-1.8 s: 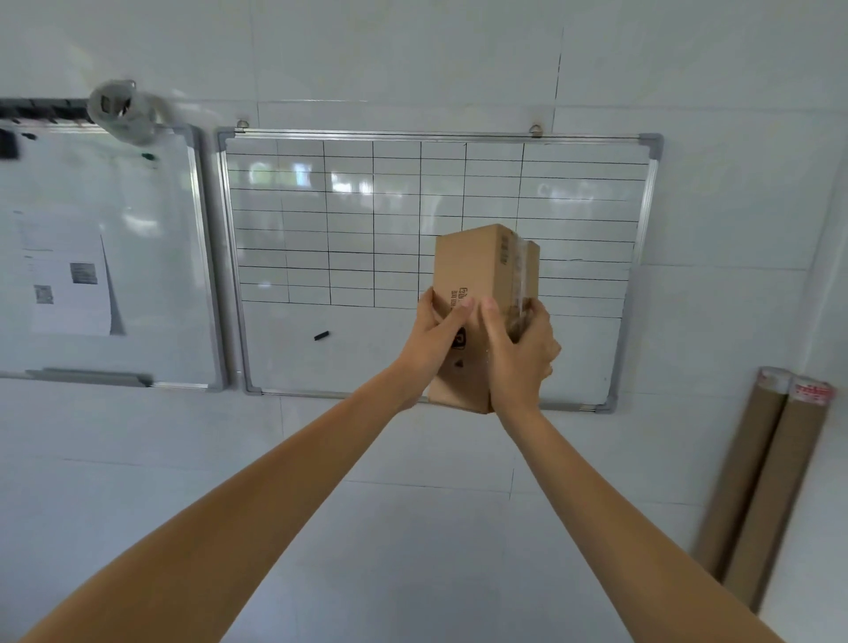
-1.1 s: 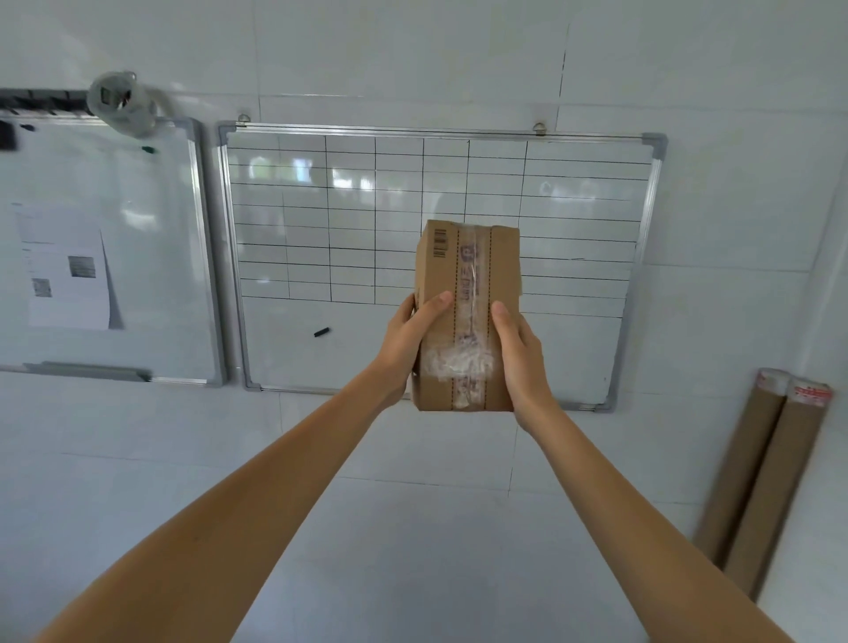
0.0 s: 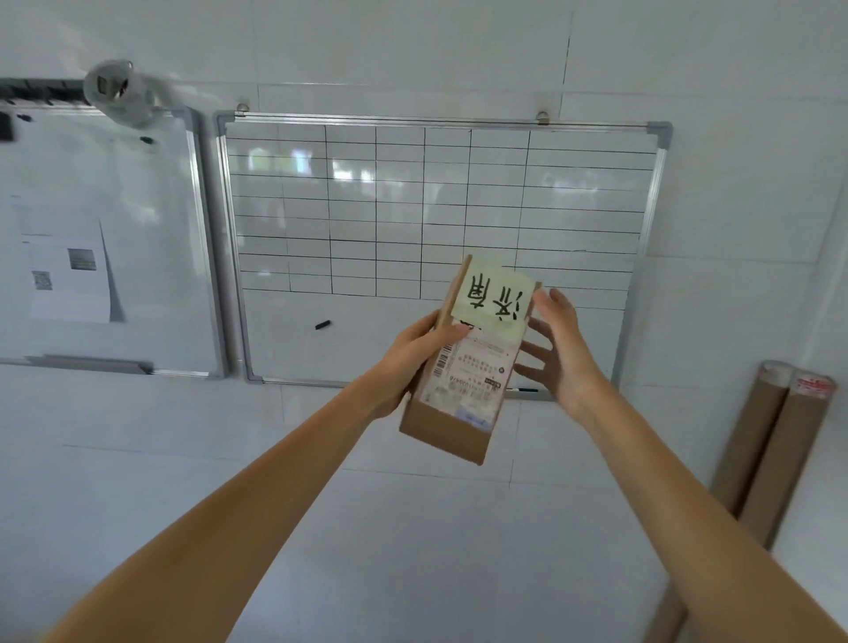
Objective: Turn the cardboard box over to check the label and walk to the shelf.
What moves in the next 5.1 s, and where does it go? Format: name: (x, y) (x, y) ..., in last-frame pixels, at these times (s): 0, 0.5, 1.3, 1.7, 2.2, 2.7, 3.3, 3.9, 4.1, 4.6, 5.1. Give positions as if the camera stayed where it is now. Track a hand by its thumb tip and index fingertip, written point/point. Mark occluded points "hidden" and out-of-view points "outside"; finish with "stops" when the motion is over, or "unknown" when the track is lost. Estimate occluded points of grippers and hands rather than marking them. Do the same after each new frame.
small cardboard box with green 济南 note: (469, 359) (495, 348) (457, 376) (452, 358) (440, 336) (389, 335) (260, 364) (139, 439) (52, 498) hidden hidden
left hand: (462, 330)/(468, 318) (460, 341)/(461, 342) (425, 338)/(421, 299) (417, 308)/(372, 278) (420, 317)/(426, 318) (364, 313)/(383, 316) (211, 317)/(244, 317) (53, 397)/(133, 393) outside/(15, 447) unknown
right hand: (525, 292)/(543, 289) (532, 297)/(539, 306) (499, 393)/(499, 358) (489, 374)/(482, 367) (461, 368)/(458, 366) (409, 308)/(412, 301) (271, 328)/(276, 334) (156, 386)/(130, 403) (67, 440)/(36, 462) unknown

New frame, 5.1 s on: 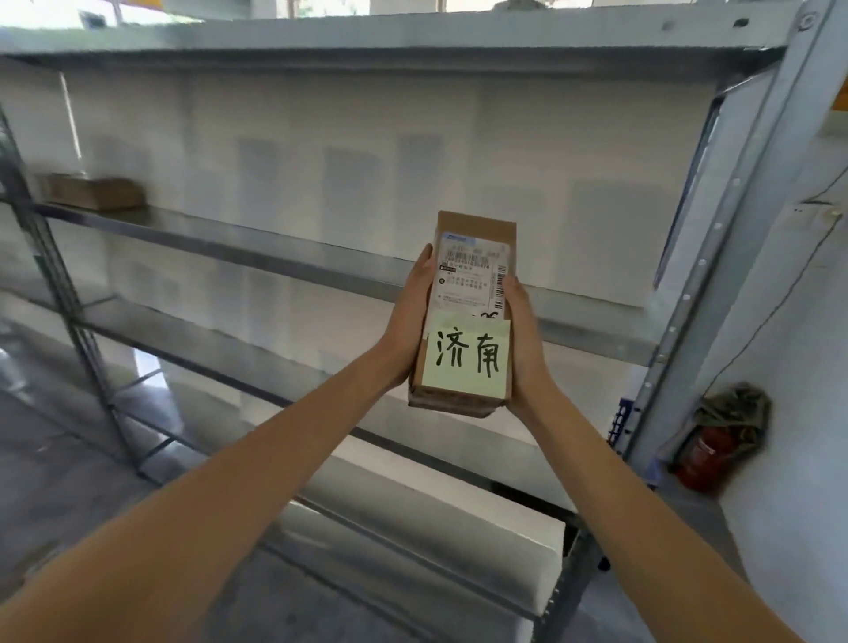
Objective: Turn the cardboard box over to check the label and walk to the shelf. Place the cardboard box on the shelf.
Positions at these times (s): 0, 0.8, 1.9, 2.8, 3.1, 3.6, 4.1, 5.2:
small cardboard box with green 济南 note: (466, 313) (344, 279) (167, 276) (74, 259) (30, 253) (27, 252) (27, 254) (16, 269)
left hand: (443, 258)/(463, 269) (316, 238)/(333, 244) (131, 243)/(155, 244) (41, 230)/(62, 232) outside/(17, 223) outside/(17, 224) (6, 230)/(26, 232) outside/(32, 258)
right hand: (494, 278)/(470, 283) (356, 244)/(341, 254) (175, 246)/(168, 256) (78, 231)/(72, 244) (34, 225)/(31, 240) (36, 231)/(33, 242) (31, 231)/(38, 246) (21, 247)/(48, 262)

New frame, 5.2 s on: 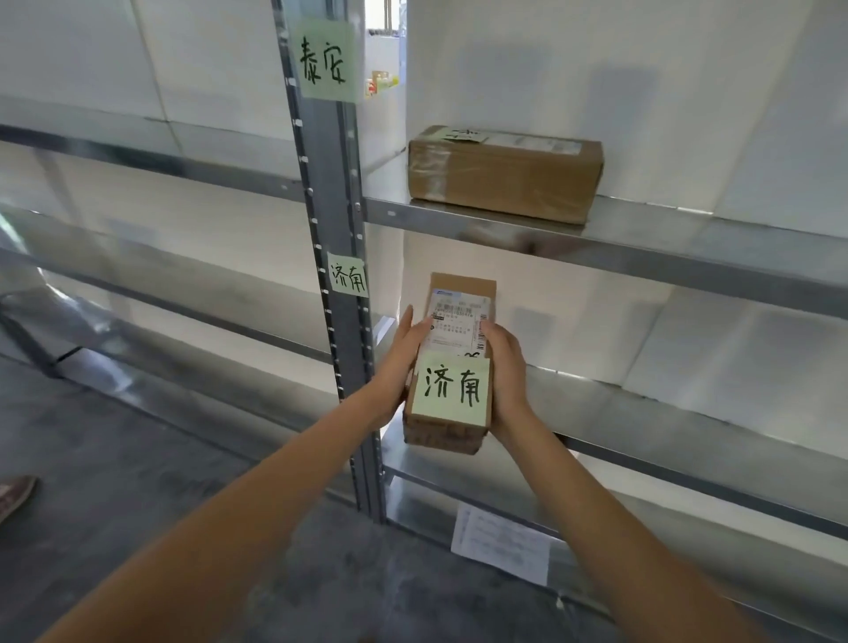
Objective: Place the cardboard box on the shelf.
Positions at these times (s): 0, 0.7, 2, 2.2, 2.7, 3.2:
small cardboard box with green 济南 note: (452, 362) (460, 354) (466, 333) (462, 341) stops
left hand: (438, 315)/(430, 323) (438, 317)/(442, 344) (423, 295)/(434, 312) (420, 310)/(431, 325) (425, 318)/(432, 333) (421, 319)/(420, 327)
right hand: (476, 322)/(474, 333) (512, 315)/(501, 325) (499, 334)/(506, 352) (494, 342)/(499, 354) stops

